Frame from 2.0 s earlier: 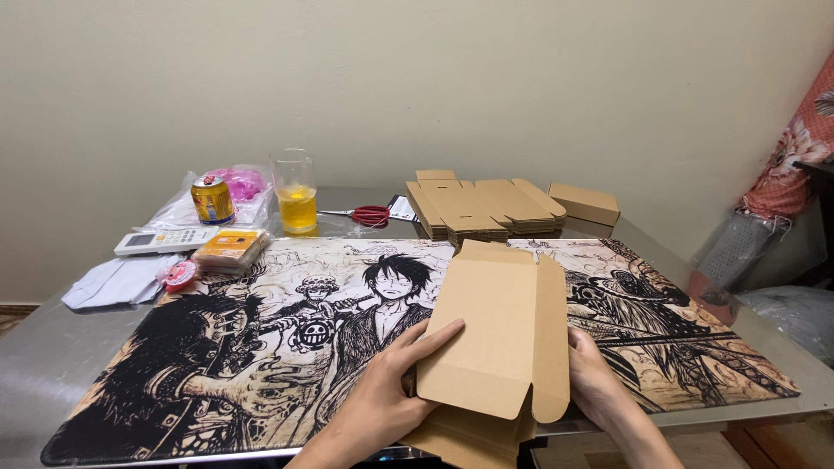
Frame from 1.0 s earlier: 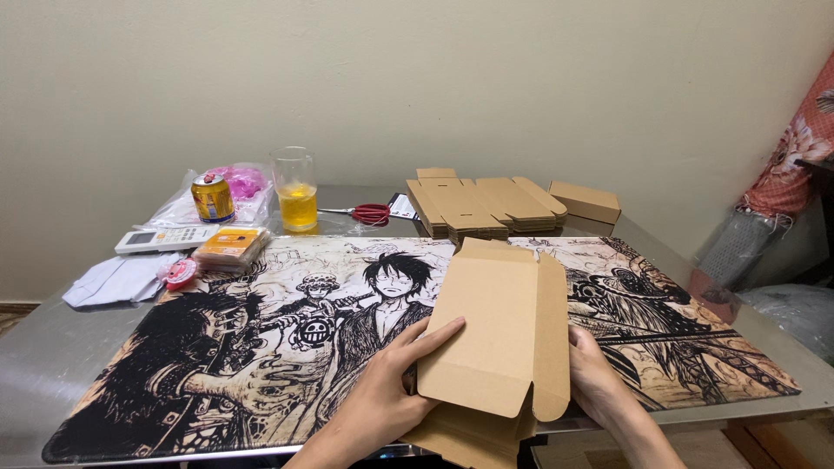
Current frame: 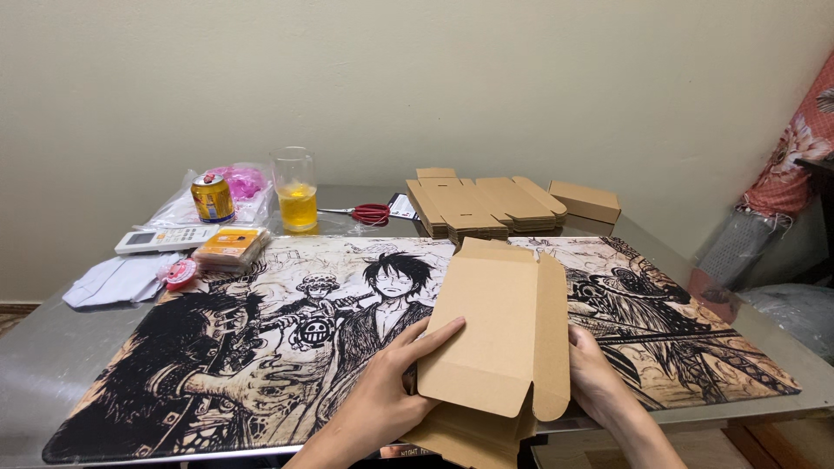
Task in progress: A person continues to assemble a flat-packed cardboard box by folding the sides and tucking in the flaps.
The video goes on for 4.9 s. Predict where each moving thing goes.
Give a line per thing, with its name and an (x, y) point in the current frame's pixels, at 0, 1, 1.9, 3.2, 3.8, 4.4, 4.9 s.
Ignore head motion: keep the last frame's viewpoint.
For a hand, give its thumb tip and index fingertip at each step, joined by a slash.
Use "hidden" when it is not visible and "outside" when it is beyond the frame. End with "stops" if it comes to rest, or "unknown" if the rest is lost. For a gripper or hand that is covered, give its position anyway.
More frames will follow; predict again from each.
left hand: (428, 402)/(461, 326) (416, 408)/(466, 329) (411, 403)/(462, 326) (431, 393)/(463, 331) (434, 395)/(463, 330) (435, 410)/(467, 337) (440, 408)/(467, 340)
right hand: (537, 338)/(529, 335) (547, 334)/(531, 339) (536, 343)/(532, 331) (550, 335)/(549, 308) (552, 322)/(544, 312) (541, 332)/(529, 313) (532, 329)/(507, 315)

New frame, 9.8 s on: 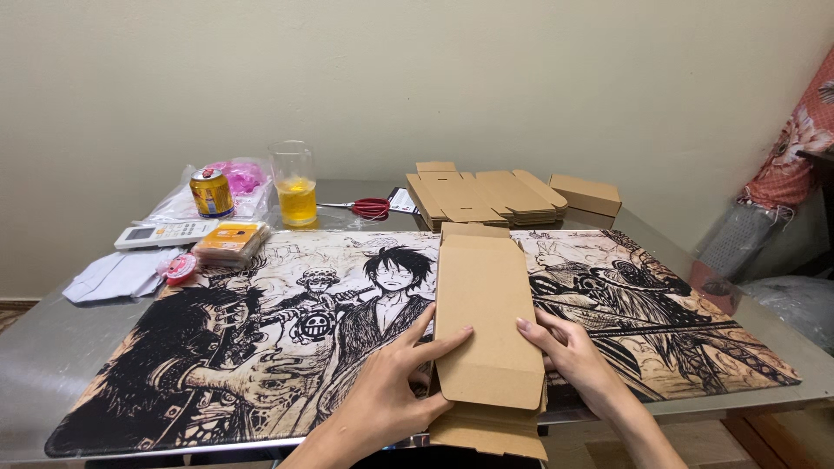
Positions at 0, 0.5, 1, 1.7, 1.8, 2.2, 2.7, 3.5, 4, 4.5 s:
brown cardboard mailer box blank: (487, 332) (488, 332) (484, 325) (458, 306) (456, 306) (461, 315) (461, 316) (450, 295) (443, 294) (448, 280)
left hand: (443, 405)/(471, 339) (445, 403)/(472, 338) (454, 375)/(441, 292) (418, 322)/(444, 323) (415, 322)/(439, 342) (436, 332)/(427, 288) (439, 355)/(438, 292) (423, 327)/(403, 281) (402, 310)/(414, 337) (411, 326)/(418, 367)
right hand: (521, 329)/(504, 319) (526, 324)/(515, 301) (552, 325)/(541, 283) (513, 361)/(522, 281) (515, 356)/(522, 282) (503, 370)/(495, 303) (503, 369)/(493, 310) (529, 331)/(527, 306) (524, 338)/(519, 317) (515, 355)/(529, 284)

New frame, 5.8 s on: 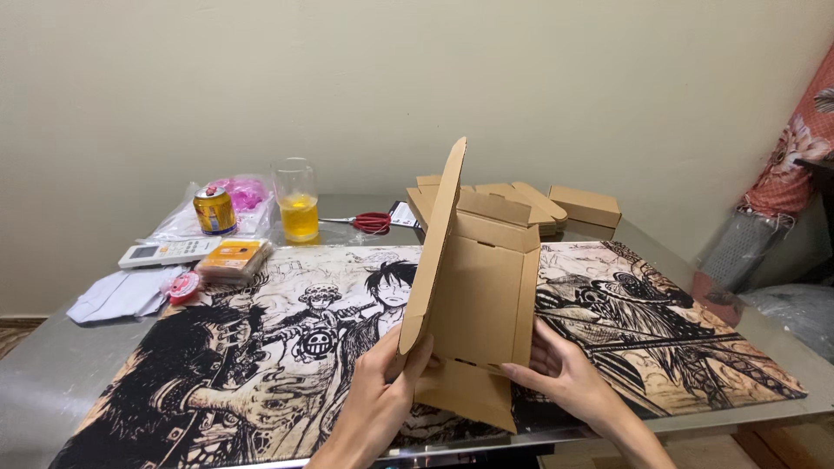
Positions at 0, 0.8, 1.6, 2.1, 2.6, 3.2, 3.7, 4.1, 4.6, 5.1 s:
brown cardboard mailer box blank: (469, 293) (471, 291) (472, 263) (463, 254) (463, 247) (459, 243) (485, 316) (421, 291) (425, 279) (438, 277)
left hand: (431, 344)/(439, 357) (430, 346)/(447, 351) (427, 350)/(446, 348) (407, 339)/(404, 298) (405, 332)/(399, 296) (404, 332)/(399, 289) (433, 361)/(446, 364) (389, 323)/(424, 342) (403, 327)/(413, 357) (407, 334)/(424, 337)
right hand: (507, 374)/(507, 320) (507, 376)/(508, 319) (501, 367)/(513, 300) (495, 366)/(506, 306) (498, 361)/(506, 309) (507, 362)/(512, 307) (517, 363)/(457, 383) (526, 324)/(498, 308) (557, 322)/(535, 312) (576, 328)/(520, 313)

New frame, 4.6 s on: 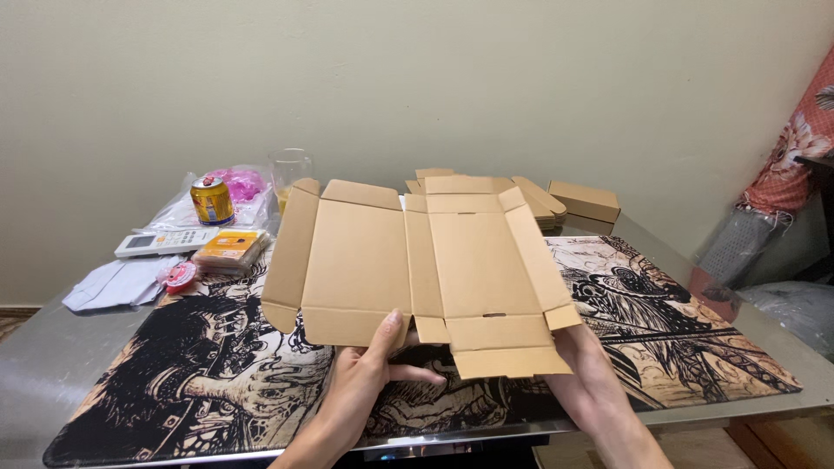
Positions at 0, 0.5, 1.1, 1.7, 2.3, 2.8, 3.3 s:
brown cardboard mailer box blank: (424, 271) (437, 269) (483, 289) (460, 277) (453, 264) (487, 273) (490, 266)
left hand: (400, 318)/(411, 348) (404, 325)/(422, 329) (404, 331)/(430, 334) (404, 320)/(417, 321) (399, 318)/(417, 344) (398, 325)/(399, 309) (403, 319)/(406, 288)
right hand: (556, 315)/(533, 305) (575, 321)/(519, 306) (498, 382)/(491, 355) (510, 367)/(494, 349) (518, 363)/(496, 342) (493, 380)/(486, 357) (489, 378)/(485, 365)

